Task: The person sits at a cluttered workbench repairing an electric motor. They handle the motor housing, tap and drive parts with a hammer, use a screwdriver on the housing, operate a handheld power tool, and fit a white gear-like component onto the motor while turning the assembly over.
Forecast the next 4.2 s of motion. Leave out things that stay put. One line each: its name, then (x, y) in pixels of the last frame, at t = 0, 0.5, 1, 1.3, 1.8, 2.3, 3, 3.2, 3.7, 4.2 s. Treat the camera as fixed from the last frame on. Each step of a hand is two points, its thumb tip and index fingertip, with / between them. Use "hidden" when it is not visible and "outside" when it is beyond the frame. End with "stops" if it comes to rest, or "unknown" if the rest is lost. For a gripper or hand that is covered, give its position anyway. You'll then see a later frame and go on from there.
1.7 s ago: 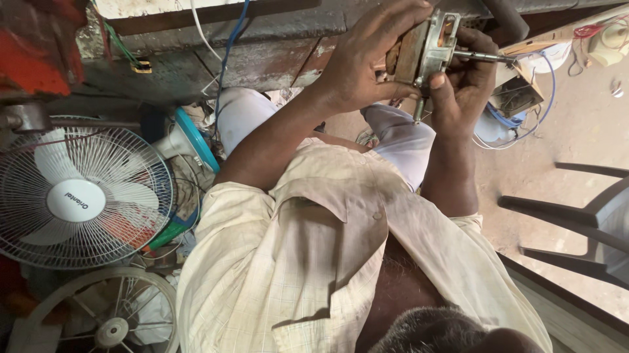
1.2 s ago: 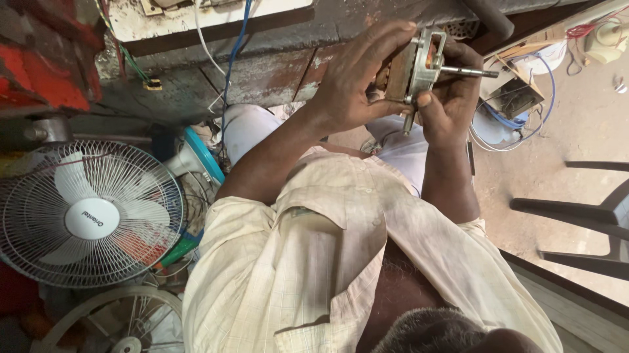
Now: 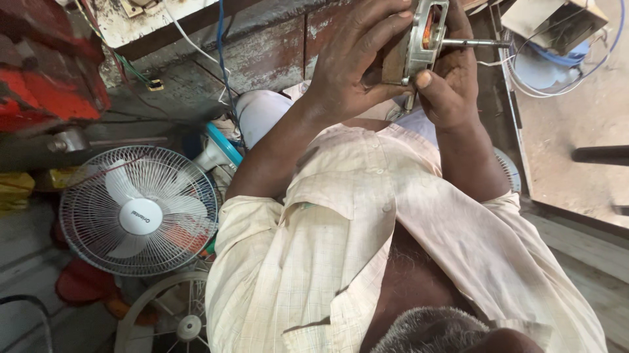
metal electric motor with shaft: (417, 41) (418, 49) (416, 53) (418, 54) (424, 54) (434, 56) (415, 51) (396, 43) (381, 41) outside
left hand: (413, 96)/(407, 18) (412, 102)/(409, 22) (411, 99)/(411, 23) (409, 97)/(413, 29) (412, 110)/(412, 32) (422, 114)/(434, 34) (405, 93)/(402, 23) (380, 70)/(382, 13) (366, 32)/(365, 11) outside
right hand: (426, 79)/outside (425, 88)/(440, 11) (423, 90)/(439, 18) (421, 90)/(439, 18) (426, 100)/(447, 19) (421, 111)/(465, 25) (387, 89)/(465, 19) (389, 89)/(426, 25) (396, 56)/outside outside

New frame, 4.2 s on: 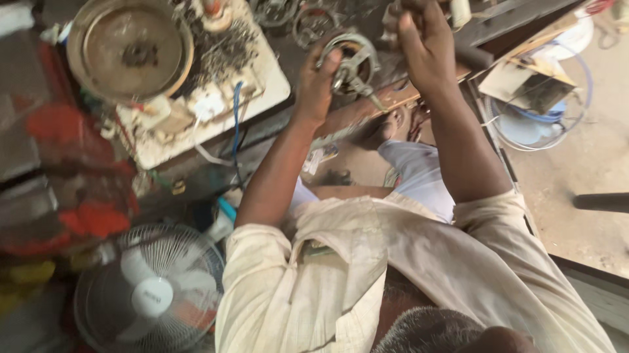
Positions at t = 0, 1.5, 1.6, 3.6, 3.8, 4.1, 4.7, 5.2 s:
small dark-handled hammer: hidden hidden (498, 16) (405, 175) (407, 188) (413, 186) (394, 127) (407, 105)
right hand: (396, 23)/(403, 1) outside (494, 45)/(500, 26) (406, 202)/(421, 174) (406, 213)/(423, 185) (410, 212)/(433, 182) (389, 154)/(409, 129) (396, 130)/(409, 99)

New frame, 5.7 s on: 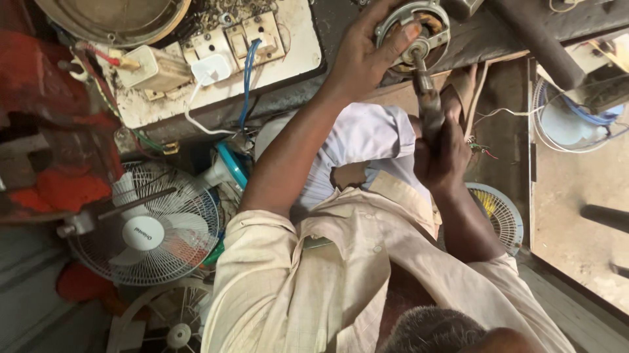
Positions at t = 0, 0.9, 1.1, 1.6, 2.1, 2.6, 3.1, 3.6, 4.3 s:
metal electric motor with shaft: (414, 38) (408, 36) (398, 39) (383, 42) (385, 47) (405, 49) (420, 51) (425, 48) (391, 24)
small dark-handled hammer: (430, 110) (404, 113) (440, 136) (438, 122) (426, 118) (449, 94) (518, 108) (525, 99) (411, 144)
left hand: (413, 32)/(416, 3) (402, 36)/outside (384, 29)/outside (348, 16)/(380, 11) (357, 32)/(376, 10) (400, 61)/(397, 12) (428, 85)/(416, 11) (438, 81)/(417, 4) (354, 15)/outside
right hand: (420, 145)/(449, 121) (403, 141)/(428, 113) (428, 160)/(461, 134) (432, 153)/(467, 128) (418, 141)/(453, 116) (440, 131)/(478, 103) (485, 142)/(518, 109) (501, 138)/(548, 97) (412, 164)/(433, 145)

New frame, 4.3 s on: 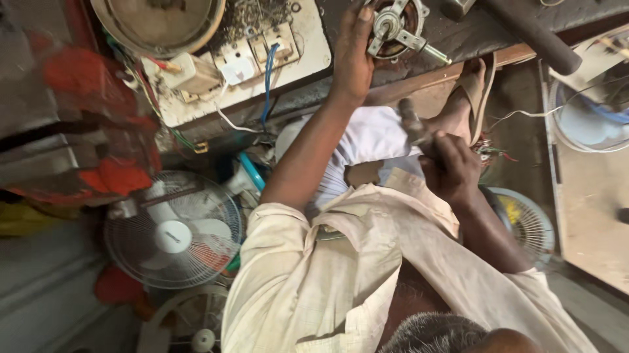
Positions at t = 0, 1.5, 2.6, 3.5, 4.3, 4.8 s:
metal electric motor with shaft: (395, 26) (397, 44) (417, 48) (411, 43) stops
left hand: (361, 21)/outside (400, 66)/(376, 20) unknown
right hand: (422, 155)/(441, 134) (483, 43)/(495, 29) (472, 55)/(458, 73) (459, 73)/(468, 73) (472, 70)/(465, 84) (464, 78)/(475, 66)

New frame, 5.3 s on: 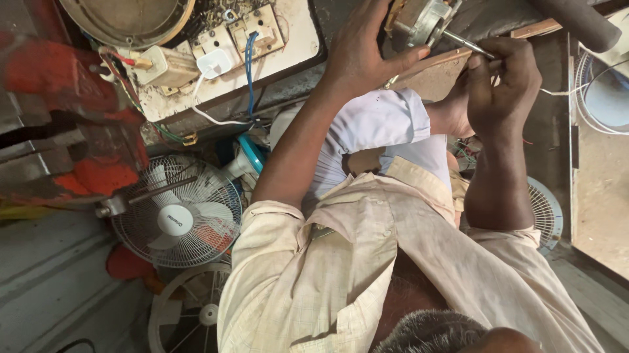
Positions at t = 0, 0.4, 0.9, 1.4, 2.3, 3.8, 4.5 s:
metal electric motor with shaft: (420, 22) (425, 19) (427, 17) (424, 20) (430, 19) (437, 15) (437, 17)
left hand: (423, 51)/outside (429, 52)/outside (431, 52)/outside (428, 54)/outside (434, 56)/outside (442, 50)/outside (440, 52)/outside
right hand: (481, 64)/(489, 52) (498, 44)/(486, 65) (497, 42)/(487, 61) (473, 56)/(487, 47) (493, 50)/(496, 51) (510, 46)/(497, 48) (489, 56)/(501, 42)

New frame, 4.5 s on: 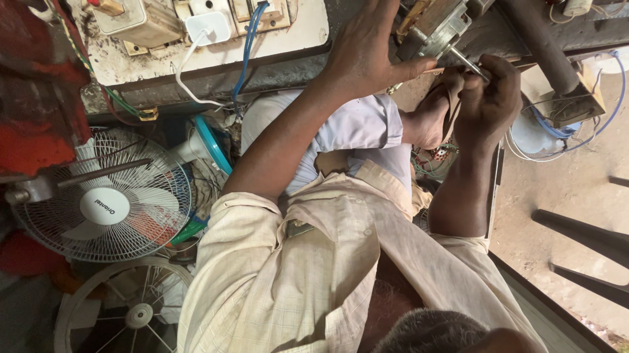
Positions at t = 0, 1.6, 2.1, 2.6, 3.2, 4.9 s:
metal electric motor with shaft: (434, 29) (423, 28) (428, 20) (419, 28) (415, 26) hidden
left hand: (431, 64)/outside (416, 61)/outside (417, 54)/outside stops

